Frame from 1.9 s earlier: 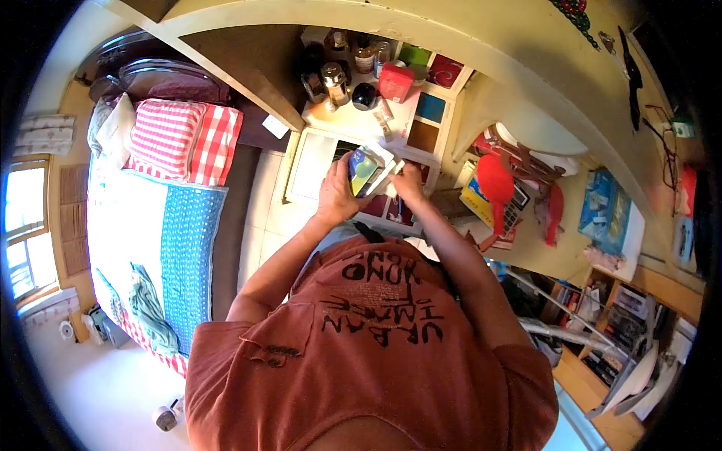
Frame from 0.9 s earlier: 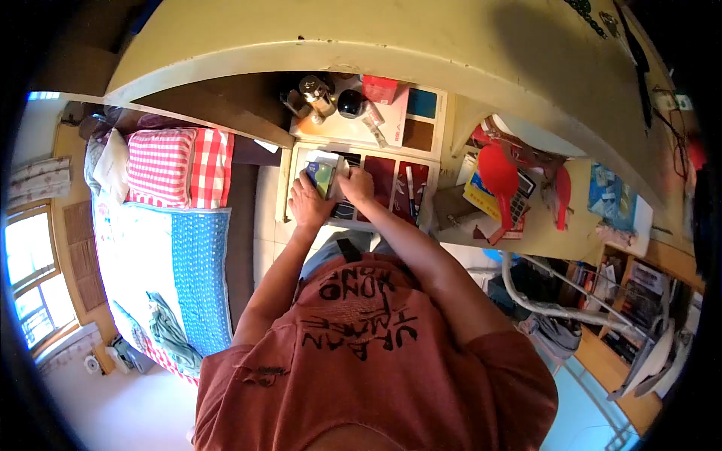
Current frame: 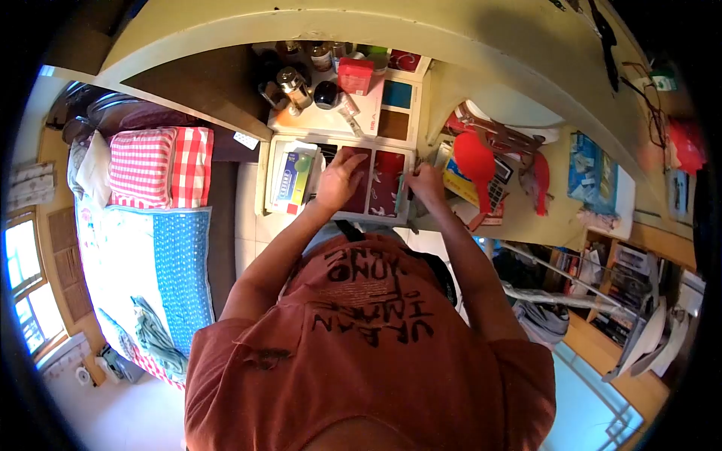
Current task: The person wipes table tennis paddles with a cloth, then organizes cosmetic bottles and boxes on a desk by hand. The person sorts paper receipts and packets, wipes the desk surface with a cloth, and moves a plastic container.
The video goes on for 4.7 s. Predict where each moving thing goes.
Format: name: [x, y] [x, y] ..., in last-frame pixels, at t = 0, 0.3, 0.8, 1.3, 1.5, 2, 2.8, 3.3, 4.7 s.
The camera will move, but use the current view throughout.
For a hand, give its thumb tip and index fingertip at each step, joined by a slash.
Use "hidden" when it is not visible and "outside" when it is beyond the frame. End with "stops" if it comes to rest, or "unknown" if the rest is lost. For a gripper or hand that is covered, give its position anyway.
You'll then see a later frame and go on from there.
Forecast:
pale marker with dark cap: [399, 193] [402, 186] [401, 159] [396, 129] [403, 126] [387, 136] stops
small clear cosmetic bottle: [353, 124] [352, 119] [346, 111] [355, 109] stops
left hand: [359, 175]/[363, 156] [362, 146]/[360, 130] [350, 132]/[350, 117] [343, 139]/[352, 118] [342, 131]/[356, 110] [357, 128]/[363, 115] [365, 196]/[372, 186] [361, 197]/[368, 188] [371, 201]/[376, 190]
right hand: [408, 178]/[417, 177] [398, 187]/[407, 183] [392, 158]/[405, 157] [391, 128]/[394, 131] [397, 129]/[404, 128] [402, 142]/[407, 137] [389, 144]/[390, 143] [376, 164]/[374, 158] [421, 146]/[426, 145]

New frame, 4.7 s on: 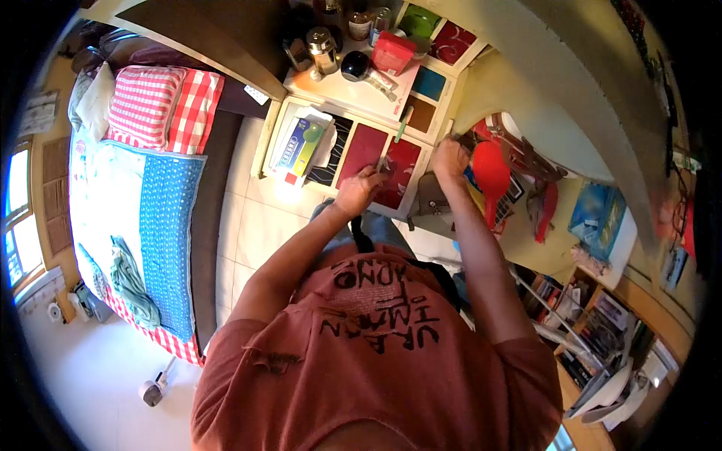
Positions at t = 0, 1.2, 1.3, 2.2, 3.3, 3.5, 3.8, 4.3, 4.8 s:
red table tennis paddle: [491, 173] [491, 173] [493, 171] [526, 207] stops
tan leather pouch: [430, 197] [430, 197] [430, 197] [439, 201] [431, 179] [430, 153] [440, 116] [447, 110] [445, 102]
yellow and blue box: [475, 192] [475, 192] [475, 192] [475, 192] [487, 183] [484, 181] [486, 185] [471, 205] [452, 175]
left hand: [377, 188]/[385, 178] [393, 156]/[402, 144] [404, 161]/[413, 152] [431, 194]/[430, 175] [405, 178]/[405, 168] [403, 157]/[401, 149] [419, 124]/[417, 114] [431, 130]/[424, 105] [430, 173]/[432, 164]
right hand: [442, 144]/[446, 144] [445, 169]/[459, 158] [478, 188]/[494, 179] [513, 222]/[526, 221] [494, 194]/[487, 191] [491, 193]/[486, 189] [491, 197]/[489, 193] [481, 216]/[479, 210] [479, 190]/[492, 177]

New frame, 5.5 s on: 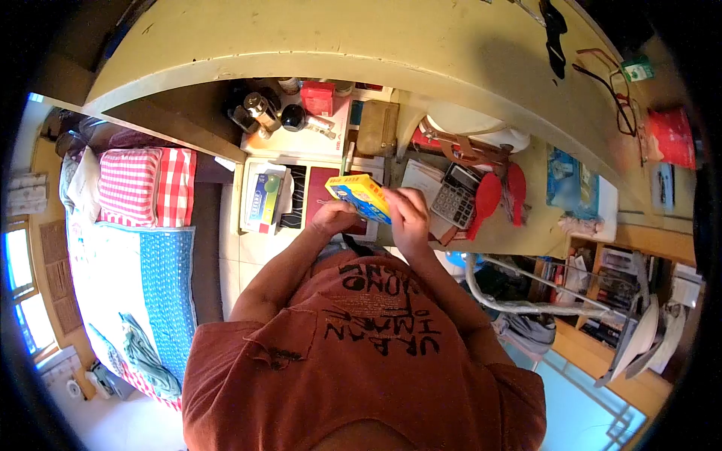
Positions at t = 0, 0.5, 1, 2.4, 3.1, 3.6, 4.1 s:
tan leather pouch: [377, 127] [377, 127] [377, 127] [377, 127] [377, 140] [381, 148] hidden
yellow and blue box: [361, 197] [365, 180] [371, 145] [368, 95] hidden hidden hidden
left hand: [351, 209]/[366, 191] [351, 194]/[371, 181] [365, 166]/[378, 153] [342, 183]/[349, 176] [373, 163]/[380, 163] [374, 133]/[383, 129] [387, 157]/[388, 151]
right hand: [388, 204]/[387, 188] [386, 187]/[388, 159] [388, 152]/[393, 122] [380, 105]/[380, 94] [386, 172]/[388, 169] [384, 151]/[393, 139] [401, 176]/[403, 163]

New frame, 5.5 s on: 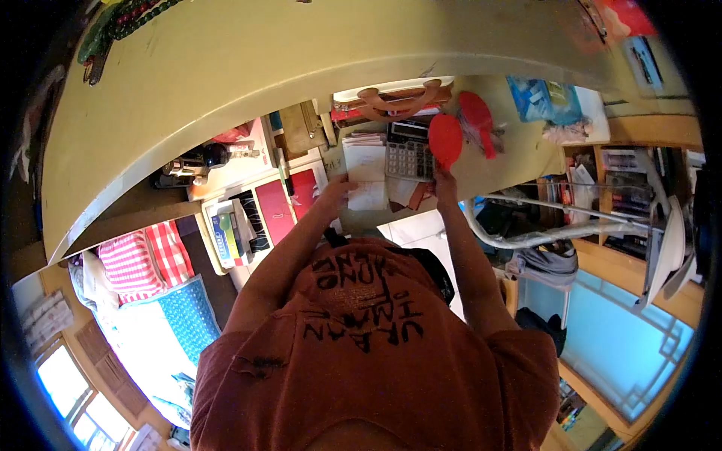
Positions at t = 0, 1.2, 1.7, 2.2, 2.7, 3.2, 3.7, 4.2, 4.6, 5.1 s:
bundle of paper receipts: [365, 173] [343, 177] [334, 192] [325, 184] [324, 186] [306, 212] [299, 208] [281, 217] [275, 216] [275, 211]
left hand: [359, 184]/[362, 178] [324, 192]/[321, 180] [318, 210]/[299, 190] [317, 200]/[302, 185] [320, 208]/[301, 187] [292, 206]/[305, 184] [267, 199]/[284, 185] [254, 201]/[261, 185] [253, 203]/[247, 185] [232, 205]/[246, 187]
right hand: [434, 168]/[431, 169] [408, 174]/[410, 167] [360, 158]/[354, 162] [341, 189]/[333, 150] [346, 180]/[325, 157] [318, 198]/[289, 200] [300, 182]/[286, 164] [269, 188]/[257, 172] [264, 202]/[258, 188] [254, 197]/[257, 182]

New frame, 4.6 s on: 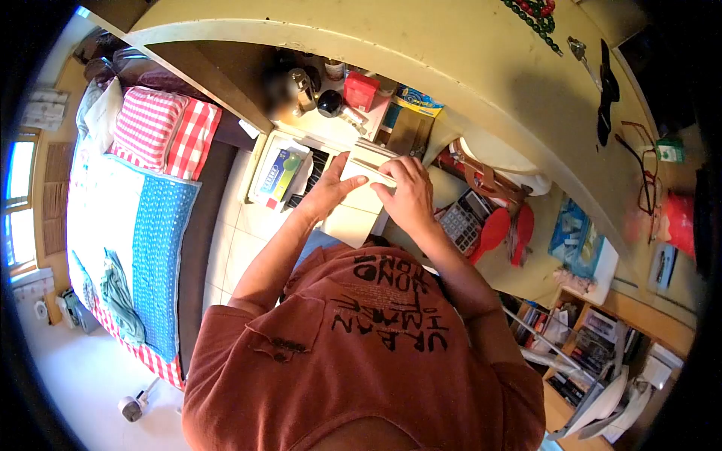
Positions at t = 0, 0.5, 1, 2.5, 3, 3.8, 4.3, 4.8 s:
bundle of paper receipts: [359, 196] [362, 193] [371, 195] [368, 191] [372, 203] [466, 252] [452, 247] [449, 239]
white case with brown handles: [499, 168] [499, 168] [499, 168] [499, 168] [499, 168] [499, 168] [515, 160] [516, 159]
left hand: [365, 175]/[359, 154] [341, 161]/[357, 155] [373, 173]/[370, 155] [368, 176]/[372, 173] [371, 186]/[379, 190] [451, 178]/[453, 176] [484, 166]/[476, 156] [482, 163]/[477, 161]
right hand: [377, 182]/[385, 168] [374, 172]/[387, 163] [382, 166]/[384, 156] [379, 174]/[400, 170] [371, 207]/[384, 202] [466, 255]/[469, 245] [454, 251]/[458, 242] [450, 244]/[456, 232]

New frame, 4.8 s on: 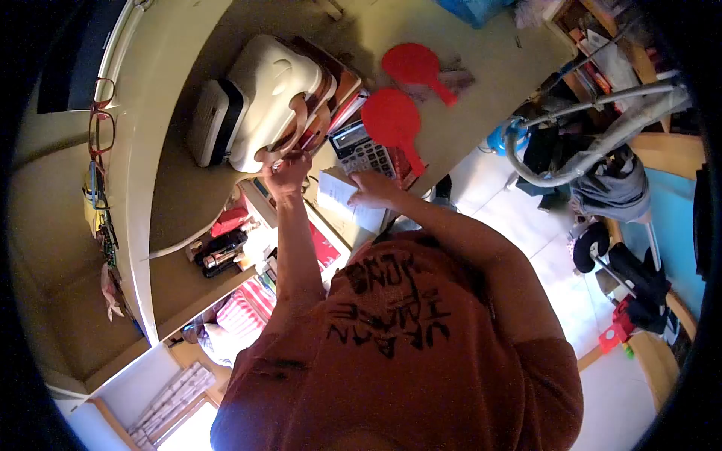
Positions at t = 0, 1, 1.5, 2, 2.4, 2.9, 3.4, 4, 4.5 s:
bundle of paper receipts: [351, 201] [335, 174] [336, 174] [331, 173] [328, 173] [323, 173] [314, 174] [311, 169] [306, 168]
left hand: [268, 158]/[284, 144] [265, 153]/[271, 137] [267, 151]/[276, 132] [263, 155]/[271, 135] [262, 155]/[267, 139] stops
right hand: [352, 206]/[353, 185] [338, 169]/[326, 146] [320, 161]/[323, 149] [314, 157]/[316, 151] [314, 155]/[315, 149] [305, 143]/[315, 143] [292, 142]/[304, 119] [286, 128]/[302, 101] [283, 128]/[291, 101]

